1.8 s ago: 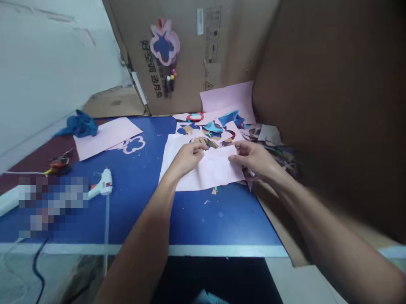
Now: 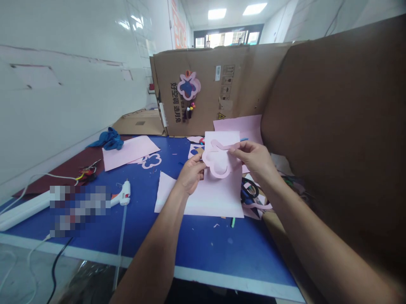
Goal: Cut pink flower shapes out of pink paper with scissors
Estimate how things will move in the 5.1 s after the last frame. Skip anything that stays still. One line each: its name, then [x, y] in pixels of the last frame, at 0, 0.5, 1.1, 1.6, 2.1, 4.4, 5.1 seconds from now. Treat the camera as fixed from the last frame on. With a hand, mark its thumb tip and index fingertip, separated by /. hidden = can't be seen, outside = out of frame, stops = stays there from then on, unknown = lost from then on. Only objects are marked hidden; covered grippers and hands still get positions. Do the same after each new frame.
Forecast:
large pink paper sheet: [214, 189] [219, 191] [215, 188] [211, 186] [211, 186] hidden [202, 182]
pink flower outline template: [219, 160] [226, 162] [221, 160] [216, 156] [217, 156] [238, 148] [207, 172]
right hand: [229, 150]/[233, 151] [234, 153]/[237, 153] [236, 151]/[236, 151] [230, 157]/[230, 156] [230, 157]/[234, 159] [244, 145]/[247, 150] [216, 167]/[222, 169]

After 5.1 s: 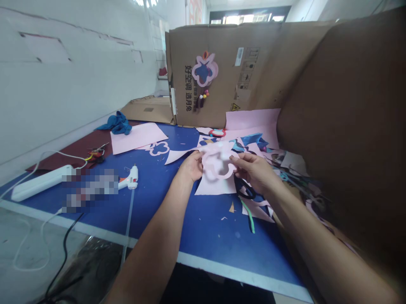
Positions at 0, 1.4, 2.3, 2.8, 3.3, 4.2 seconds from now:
large pink paper sheet: [211, 173] [219, 175] [224, 182] [218, 183] [218, 189] [232, 155]
pink flower outline template: [218, 163] [239, 168] [247, 157] [241, 161] [244, 184] [253, 154]
left hand: [207, 153]/[202, 152] [215, 150]/[219, 147] [227, 153]/[229, 146] [232, 161]/[228, 146] [235, 174]/[236, 160] [252, 180]/[250, 182]
right hand: [230, 158]/[235, 162] [243, 158]/[244, 159] [257, 144]/[260, 146] [246, 150]/[248, 149] [248, 167]/[246, 162] [264, 146]/[269, 147]

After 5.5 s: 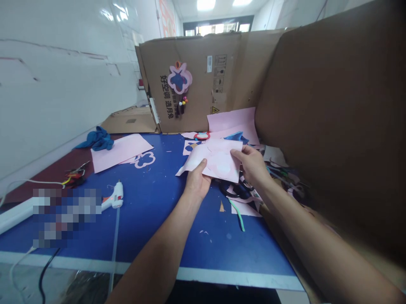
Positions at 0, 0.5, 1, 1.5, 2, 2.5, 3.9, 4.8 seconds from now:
large pink paper sheet: [213, 159] [211, 161] [213, 160] [205, 159] [213, 172] [210, 175] stops
pink flower outline template: [220, 160] [219, 160] [221, 161] [226, 160] [223, 173] [217, 174] [216, 172] [214, 172]
left hand: [208, 158]/[202, 149] [205, 159]/[196, 148] [203, 157]/[204, 148] [172, 152]/[176, 145] [197, 156]/[195, 151] [206, 163]/[205, 163] stops
right hand: [230, 151]/[232, 149] [226, 151]/[225, 149] [227, 153]/[226, 148] [231, 153]/[231, 149] [228, 162]/[228, 159] [223, 164]/[222, 160] [228, 158]/[234, 162] [225, 162]/[226, 158]

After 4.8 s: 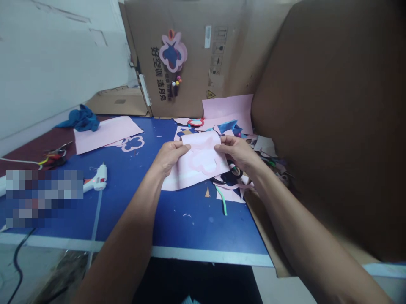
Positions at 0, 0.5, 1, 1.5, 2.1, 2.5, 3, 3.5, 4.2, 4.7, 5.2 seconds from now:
large pink paper sheet: [197, 162] [190, 162] [171, 150] [168, 144] [167, 143] [168, 144] [190, 158] [197, 170] [198, 168] stops
pink flower outline template: [202, 158] [197, 156] [176, 140] [171, 131] [168, 130] [170, 130] [196, 153] [205, 164] stops
jagged pink paper scrap: hidden [231, 133] [233, 144] [239, 137] [271, 112] [270, 120] [262, 127] [255, 136] stops
left hand: [193, 148]/[192, 150] [188, 148]/[186, 146] [166, 136]/[164, 133] [159, 133]/[159, 128] [157, 131]/[155, 124] [159, 132]/[160, 127] [186, 143]/[186, 140] [200, 154]/[200, 151] [195, 145]/[195, 153] [199, 152]/[199, 146] [199, 152]/[199, 146]
right hand: [214, 149]/[216, 145] [215, 143]/[219, 144] [242, 144]/[243, 142] [246, 140]/[241, 137] [275, 128]/[276, 112] [277, 130]/[279, 115] [247, 131]/[247, 127] [212, 147]/[212, 147] [212, 147]/[215, 146] [212, 147]/[214, 145] [214, 140]/[215, 144]

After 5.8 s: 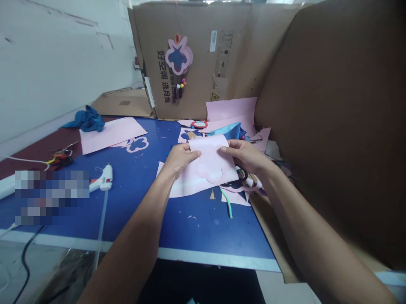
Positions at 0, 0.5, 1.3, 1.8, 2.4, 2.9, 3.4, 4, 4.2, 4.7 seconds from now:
left hand: [203, 154]/[202, 148] [202, 153]/[201, 147] [196, 151]/[195, 152] [198, 151]/[195, 150] [199, 152]/[193, 151] [199, 153]/[193, 150] [200, 154]/[195, 151] stops

